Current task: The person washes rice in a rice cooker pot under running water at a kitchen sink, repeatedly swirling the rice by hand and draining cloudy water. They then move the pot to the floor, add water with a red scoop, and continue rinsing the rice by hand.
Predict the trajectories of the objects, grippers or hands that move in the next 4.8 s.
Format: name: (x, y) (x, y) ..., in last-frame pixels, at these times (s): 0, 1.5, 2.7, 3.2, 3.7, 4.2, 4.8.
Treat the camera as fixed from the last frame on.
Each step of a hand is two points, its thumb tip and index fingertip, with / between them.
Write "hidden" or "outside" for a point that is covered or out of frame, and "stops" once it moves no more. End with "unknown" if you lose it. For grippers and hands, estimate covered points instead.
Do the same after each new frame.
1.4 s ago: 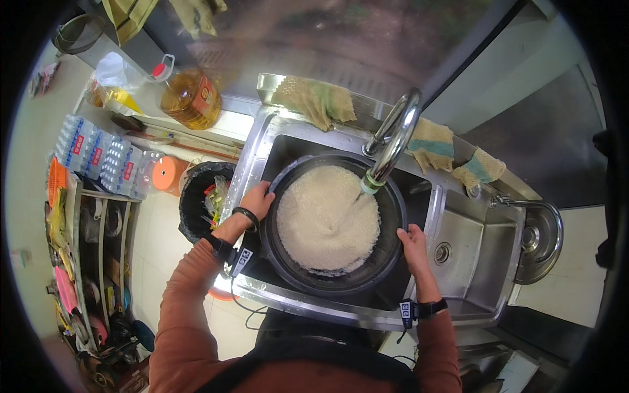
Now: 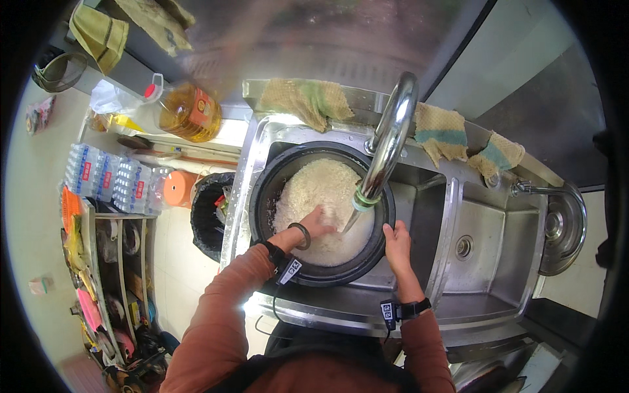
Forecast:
left hand: (334, 230)/(326, 205) (308, 255)/(308, 223) (341, 228)/(350, 221) (315, 264)/(326, 243) (306, 208)/(325, 192) (335, 250)/(346, 247) (301, 242)/(301, 219)

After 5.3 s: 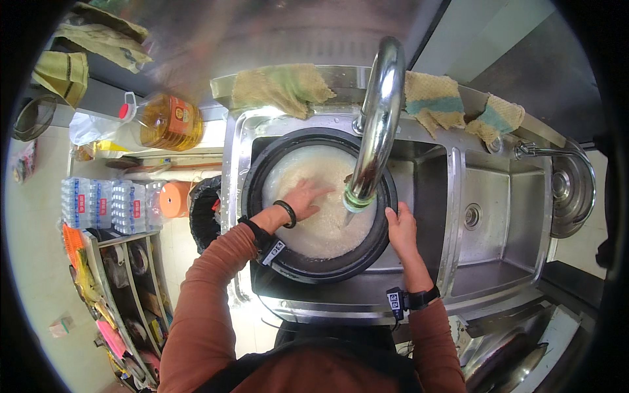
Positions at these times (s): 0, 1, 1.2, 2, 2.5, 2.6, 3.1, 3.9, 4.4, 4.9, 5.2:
black rice cooker pot with rice: (319, 204) (320, 205) (320, 206) (318, 204) (319, 204) (319, 204) (320, 205) (322, 204) (320, 204) (345, 228) (393, 260)
left hand: (317, 209)/(333, 188) (328, 230)/(348, 207) (311, 250)/(332, 239) (321, 238)/(307, 215) (318, 176)/(317, 158) (312, 171)/(309, 150) (328, 222)/(340, 211) (296, 190)/(306, 182) (259, 178)/(260, 153) (276, 193)/(274, 179) (310, 231)/(310, 214)
right hand: (388, 210)/(394, 209) (390, 210)/(394, 211) (390, 211)/(395, 210) (388, 208)/(394, 206) (388, 209)/(394, 208) (388, 208)/(395, 209) (389, 210)/(395, 210) (390, 208)/(396, 204) (390, 205)/(396, 203) (423, 206)/(427, 206) (478, 220)/(481, 218)

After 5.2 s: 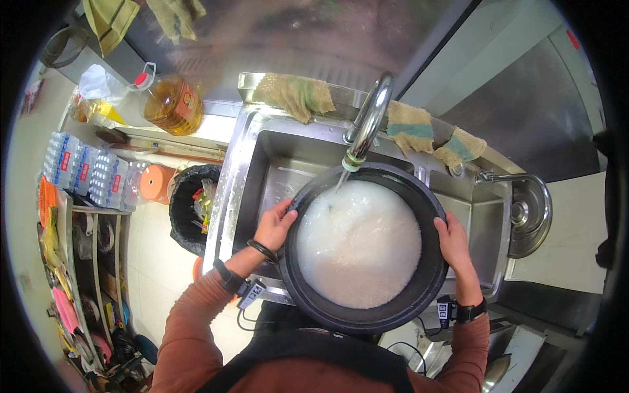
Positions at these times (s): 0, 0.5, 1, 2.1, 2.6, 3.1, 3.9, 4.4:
black rice cooker pot with rice: (364, 247) (407, 271) (413, 276) (415, 278) (417, 279) stops
left hand: (296, 214)/(296, 201) (339, 240)/(341, 229) (344, 247)/(346, 237) (346, 248)/(351, 241) (348, 249)/(353, 244) (350, 250)/(356, 245) stops
right hand: (438, 219)/(440, 221) (475, 240)/(478, 239) (479, 241)/(481, 233) (482, 240)/(483, 230) (483, 239)/(485, 229) (486, 238)/(486, 229) (486, 238)/(489, 226) (487, 238)/(492, 227)

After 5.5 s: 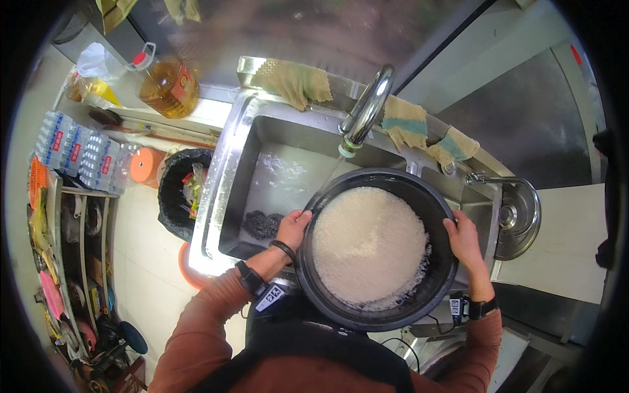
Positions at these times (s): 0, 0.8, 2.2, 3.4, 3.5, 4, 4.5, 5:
black rice cooker pot with rice: (377, 249) (294, 192) stops
left hand: (308, 212)/(312, 216) (248, 153)/(241, 149) (301, 180)/(304, 161) (283, 219)/(281, 206) (287, 216)/(287, 203) (294, 188)/(297, 184) (282, 156)/(281, 157) (291, 214)/(298, 209)
right hand: (447, 220)/(452, 214) (357, 194)/(361, 196) stops

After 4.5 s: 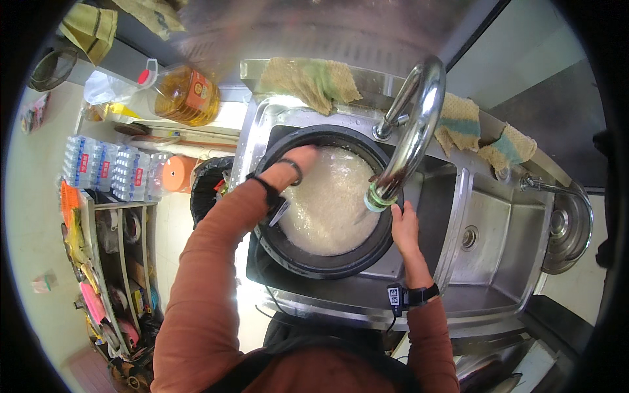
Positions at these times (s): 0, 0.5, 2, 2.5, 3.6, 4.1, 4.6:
left hand: (312, 163)/(312, 163) (327, 227)/(335, 220) (323, 246)/(333, 238) (321, 172)/(330, 160) (330, 248)/(341, 238) (303, 213)/(310, 209) (300, 248)/(291, 242)

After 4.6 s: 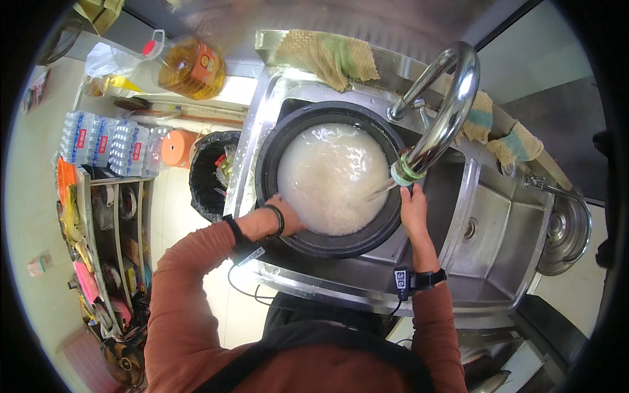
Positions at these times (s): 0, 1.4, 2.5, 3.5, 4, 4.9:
left hand: (304, 227)/(294, 220) (319, 207)/(329, 194) (353, 182)/(355, 155) stops
right hand: (403, 187)/(408, 186) (404, 188)/(407, 199) stops

